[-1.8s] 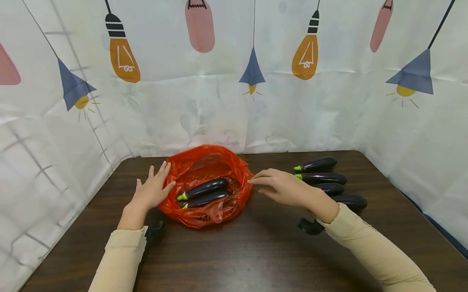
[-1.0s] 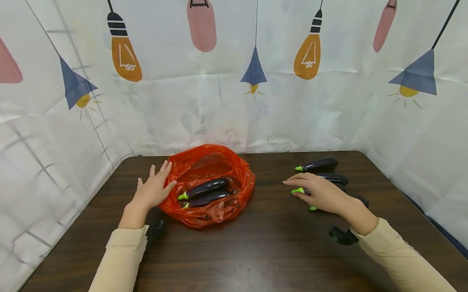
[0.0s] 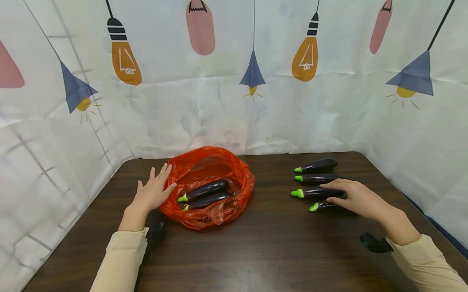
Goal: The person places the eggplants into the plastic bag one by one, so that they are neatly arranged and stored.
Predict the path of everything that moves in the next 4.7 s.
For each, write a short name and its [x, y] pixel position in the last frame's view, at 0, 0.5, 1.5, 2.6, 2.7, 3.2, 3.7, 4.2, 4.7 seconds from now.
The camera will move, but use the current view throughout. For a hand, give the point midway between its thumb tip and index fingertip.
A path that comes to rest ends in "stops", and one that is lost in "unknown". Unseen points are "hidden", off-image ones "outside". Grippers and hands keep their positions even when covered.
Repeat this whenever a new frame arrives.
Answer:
slender purple eggplant: [336, 204] [336, 204] [336, 203] [336, 203] [336, 203] [336, 201] [332, 194] [324, 190] [310, 184]
right hand: [320, 195] [330, 201] [334, 205] [336, 206] [336, 206] [336, 203] [333, 196] [324, 192] [311, 186]

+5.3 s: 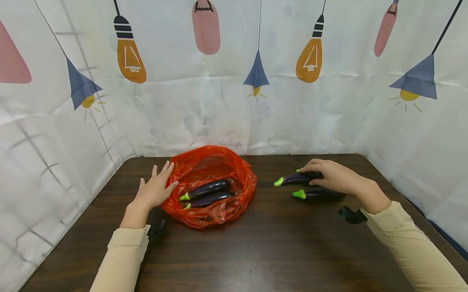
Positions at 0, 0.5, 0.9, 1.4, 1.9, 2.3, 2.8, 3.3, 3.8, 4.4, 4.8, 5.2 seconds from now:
slender purple eggplant: [301, 178] [286, 174] [274, 171] [255, 168] [238, 169] [224, 170] [212, 172] [203, 175] [203, 174] [198, 176] stops
right hand: [299, 179] [286, 175] [272, 172] [253, 169] [235, 169] [223, 170] [210, 173] [202, 174] [201, 173] [196, 175] stops

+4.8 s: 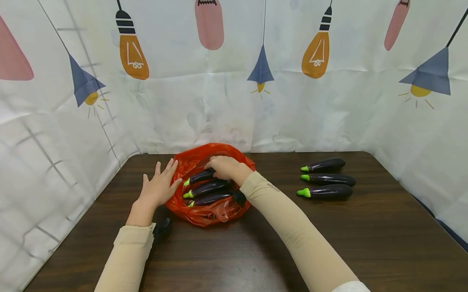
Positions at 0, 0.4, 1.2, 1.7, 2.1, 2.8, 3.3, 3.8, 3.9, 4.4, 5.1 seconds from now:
right hand: [201, 174] [201, 175] [201, 176] [203, 175] [204, 173] [211, 169] [223, 166] [236, 166] [239, 167] [253, 172] [277, 179]

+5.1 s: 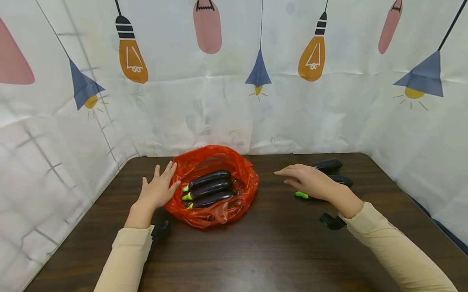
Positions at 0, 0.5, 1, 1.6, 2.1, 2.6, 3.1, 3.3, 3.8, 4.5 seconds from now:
right hand: [275, 180] [290, 184] [306, 187] [316, 192] [320, 194] [322, 196] [325, 195] stops

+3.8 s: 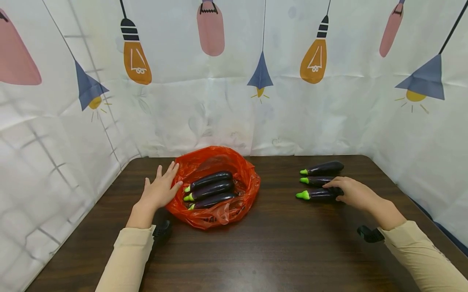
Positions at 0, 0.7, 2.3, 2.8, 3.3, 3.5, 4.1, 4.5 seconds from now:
plump purple eggplant: [323, 194] [323, 192] [301, 178] [285, 174] [270, 171] [265, 170] [250, 165] [240, 164]
right hand: [326, 196] [325, 194] [301, 179] [285, 174] [270, 172] [266, 171] [250, 165] [241, 164]

